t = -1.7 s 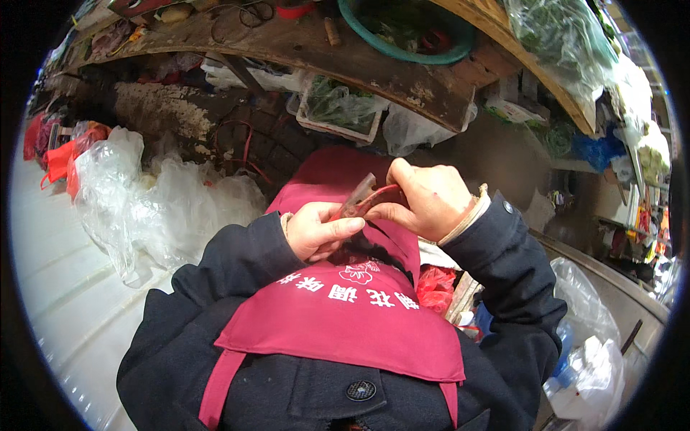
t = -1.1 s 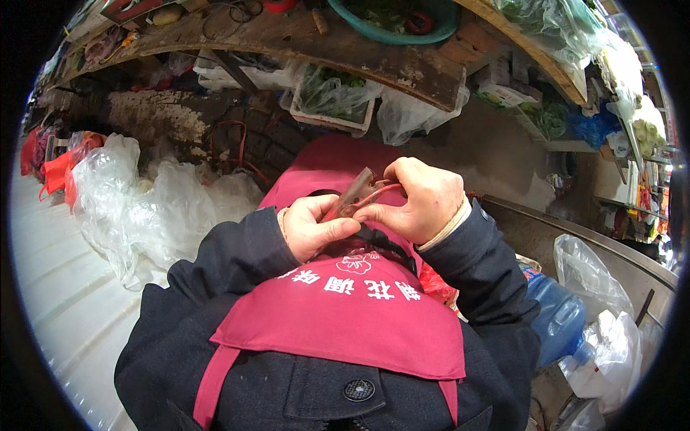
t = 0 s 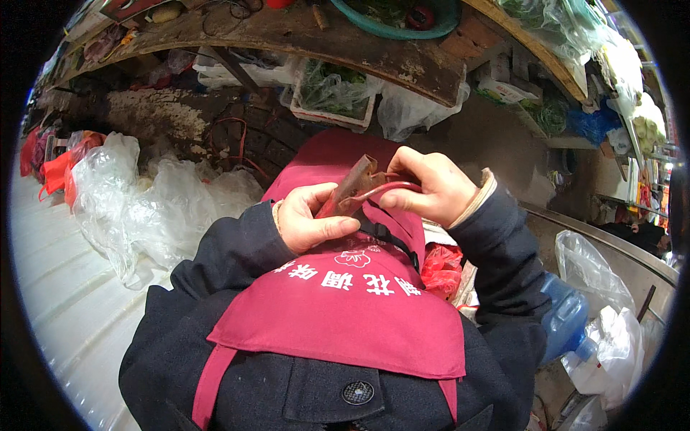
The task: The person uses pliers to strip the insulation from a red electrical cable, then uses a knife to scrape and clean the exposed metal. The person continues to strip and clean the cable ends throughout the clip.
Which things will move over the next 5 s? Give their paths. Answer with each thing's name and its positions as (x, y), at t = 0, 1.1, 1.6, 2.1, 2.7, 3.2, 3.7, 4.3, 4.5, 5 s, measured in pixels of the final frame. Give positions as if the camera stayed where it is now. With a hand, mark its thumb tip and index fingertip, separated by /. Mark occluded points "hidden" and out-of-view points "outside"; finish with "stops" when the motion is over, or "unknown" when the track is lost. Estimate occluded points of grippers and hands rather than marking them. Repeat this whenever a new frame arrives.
rusty metal clamp tool with red loop handle: (349, 198) (329, 198) (334, 187) (297, 173) (311, 156) (316, 142) (331, 153) (341, 171) (336, 169) (315, 154)
left hand: (355, 221)/(363, 205) (340, 216)/(342, 221) (343, 199)/(330, 223) (290, 183)/(313, 206) (282, 151)/(317, 199) (291, 137)/(322, 171) (309, 145)/(332, 181) (316, 161)/(336, 205) (307, 154)/(319, 215) (287, 145)/(312, 194)
right hand: (378, 206)/(393, 175) (351, 232)/(360, 226) (383, 216)/(385, 191) (342, 210)/(341, 192) (346, 190)/(345, 160) (330, 172)/(329, 158) (353, 176)/(352, 158) (384, 177)/(368, 155) (372, 184)/(369, 154) (325, 210)/(333, 185)

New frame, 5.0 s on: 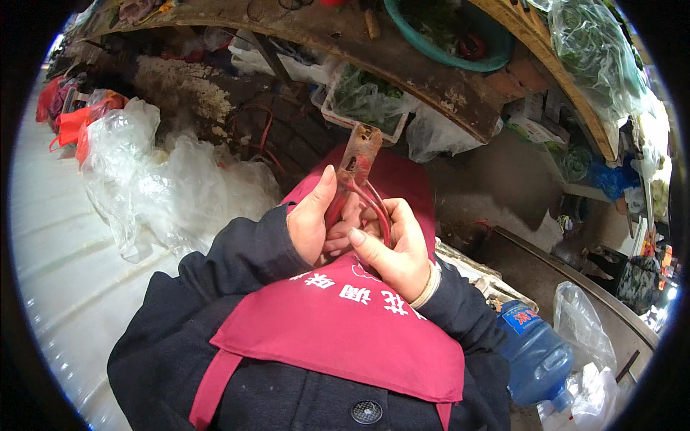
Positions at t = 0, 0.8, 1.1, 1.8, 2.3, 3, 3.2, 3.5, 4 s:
rusty metal clamp tool with red loop handle: (351, 178) (345, 164) (345, 164) (350, 173) (345, 169) (372, 167) (361, 158) (344, 146) (367, 165)
left hand: (324, 163)/(341, 219) (315, 148)/(344, 195) (319, 142)/(342, 195) (331, 156)/(346, 202) (332, 158)/(348, 202) (349, 169)/(361, 195) (345, 163)/(357, 181) (352, 169)/(351, 173) (373, 188)/(364, 201)
right hand: (352, 238)/(363, 212) (315, 270)/(341, 205) (319, 272)/(341, 228) (332, 264)/(338, 233) (311, 253)/(307, 235) (303, 215)/(312, 193) (335, 214)/(333, 197) (402, 207)/(405, 197) (431, 189)/(427, 182)

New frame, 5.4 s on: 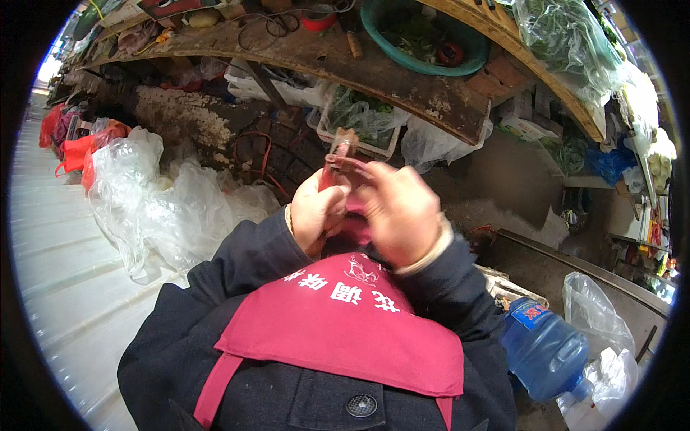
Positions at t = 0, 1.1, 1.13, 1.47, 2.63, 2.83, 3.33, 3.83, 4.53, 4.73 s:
rusty metal clamp tool with red loop handle: (337, 164) (368, 182) (368, 182) (376, 186) (369, 181) (357, 180) (371, 173) (378, 75) outside outside
left hand: (345, 187)/(345, 183) (375, 224)/(388, 189) (375, 224)/(388, 192) (374, 215)/(371, 209) (352, 204)/(350, 214) (356, 206)/(354, 220) (359, 204)/(355, 195) (369, 99)/(352, 96) (412, 13)/(395, 8) (422, 15)/(403, 10)
right hand: (364, 187)/(365, 162) (409, 148)/(407, 136) (406, 148)/(403, 136) (382, 133)/(370, 124) (302, 246)/(288, 222) (387, 164)/(396, 129) (402, 151)/(393, 153) (449, 78)/(445, 71) outside (488, 19)/(488, 11)

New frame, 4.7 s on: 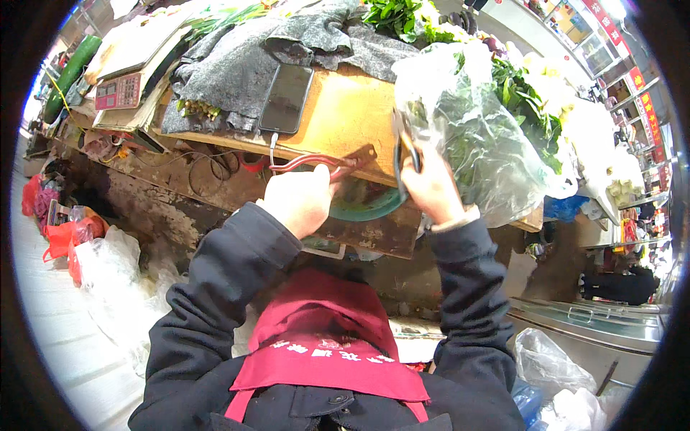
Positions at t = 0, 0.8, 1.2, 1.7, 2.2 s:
pliers with black and orange handles: (405, 145) (417, 188) (584, 253) (499, 199) (366, 166)
right hand: (407, 166)/(409, 151) (393, 217)/(406, 206) (469, 216)/(470, 199) (440, 204)/(445, 189) (388, 183)/(402, 174)

